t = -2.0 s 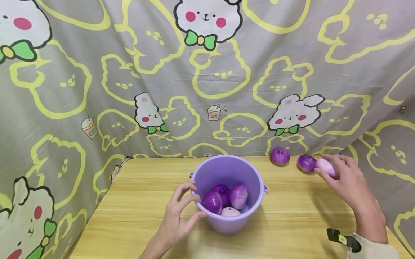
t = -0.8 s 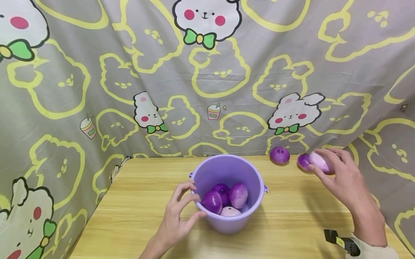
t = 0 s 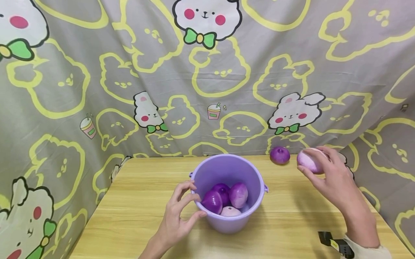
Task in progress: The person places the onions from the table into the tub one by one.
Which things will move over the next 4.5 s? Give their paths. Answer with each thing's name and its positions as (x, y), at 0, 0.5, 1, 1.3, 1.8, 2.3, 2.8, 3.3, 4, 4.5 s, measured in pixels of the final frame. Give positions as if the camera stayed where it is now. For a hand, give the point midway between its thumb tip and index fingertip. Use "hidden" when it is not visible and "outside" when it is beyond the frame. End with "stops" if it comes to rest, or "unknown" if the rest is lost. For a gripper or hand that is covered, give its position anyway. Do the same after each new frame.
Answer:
pale purple-white onion: (311, 160) (302, 160) (298, 160) (294, 161) (288, 162) (283, 163) (277, 166) (271, 168) (265, 172) (257, 175)
right hand: (305, 161) (296, 163) (291, 163) (287, 164) (281, 166) (277, 168) (272, 170) (265, 174) (258, 178) (250, 182)

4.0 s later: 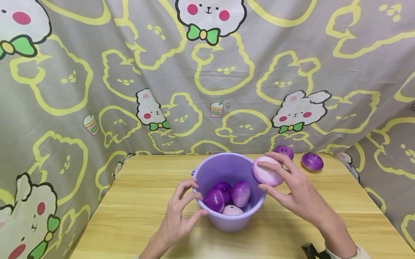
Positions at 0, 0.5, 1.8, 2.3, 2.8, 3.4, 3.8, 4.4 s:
pale purple-white onion: (268, 171) (260, 174) (241, 186) (235, 199) (235, 205) stops
right hand: (261, 178) (253, 181) (235, 196) (234, 198) (236, 195) (254, 177) (265, 170) (270, 164)

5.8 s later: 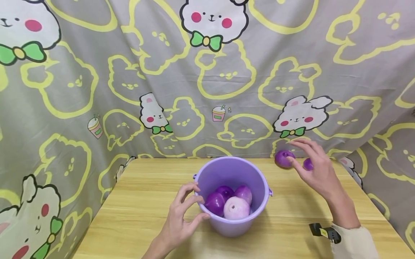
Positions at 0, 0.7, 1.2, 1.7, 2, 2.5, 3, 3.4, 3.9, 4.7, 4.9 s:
right hand: (292, 153) (305, 147) (313, 147) (318, 147) (319, 147) (319, 150) (319, 152) (318, 155) (316, 158) (314, 163) (314, 163)

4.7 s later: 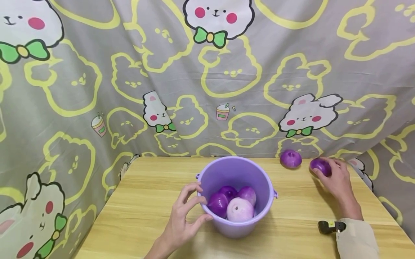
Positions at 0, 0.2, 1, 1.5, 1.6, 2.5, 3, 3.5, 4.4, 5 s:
dark purple onion: (321, 168) (321, 168) (319, 169) (320, 169) (320, 169) (321, 170) (322, 168) (324, 167) (327, 165) (330, 162)
right hand: (321, 164) (321, 164) (319, 166) (319, 166) (319, 166) (318, 166) (321, 165) (323, 164) (327, 161) (328, 159)

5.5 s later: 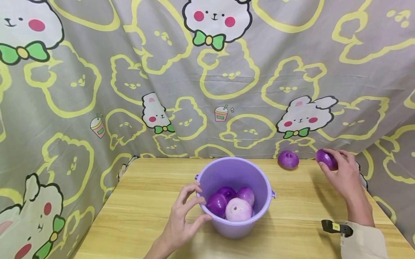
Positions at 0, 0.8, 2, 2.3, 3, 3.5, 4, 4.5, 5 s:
dark purple onion: (327, 160) (329, 156) (334, 152) (334, 151) (336, 149) (334, 148) (331, 147) (327, 147) (322, 147)
right hand: (326, 157) (329, 155) (332, 151) (332, 151) (333, 150) (331, 150) (328, 150) (323, 150) (317, 151)

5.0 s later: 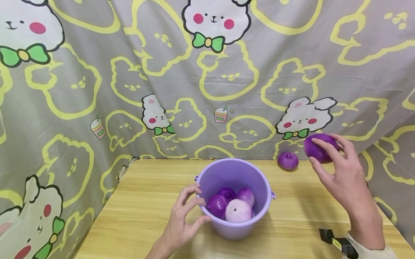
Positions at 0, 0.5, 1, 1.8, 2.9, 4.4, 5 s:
dark purple onion: (321, 148) (314, 149) (307, 150) (296, 152) (283, 155) (264, 162) (259, 165)
right hand: (316, 152) (308, 153) (301, 155) (290, 158) (278, 162) (261, 170) (256, 172)

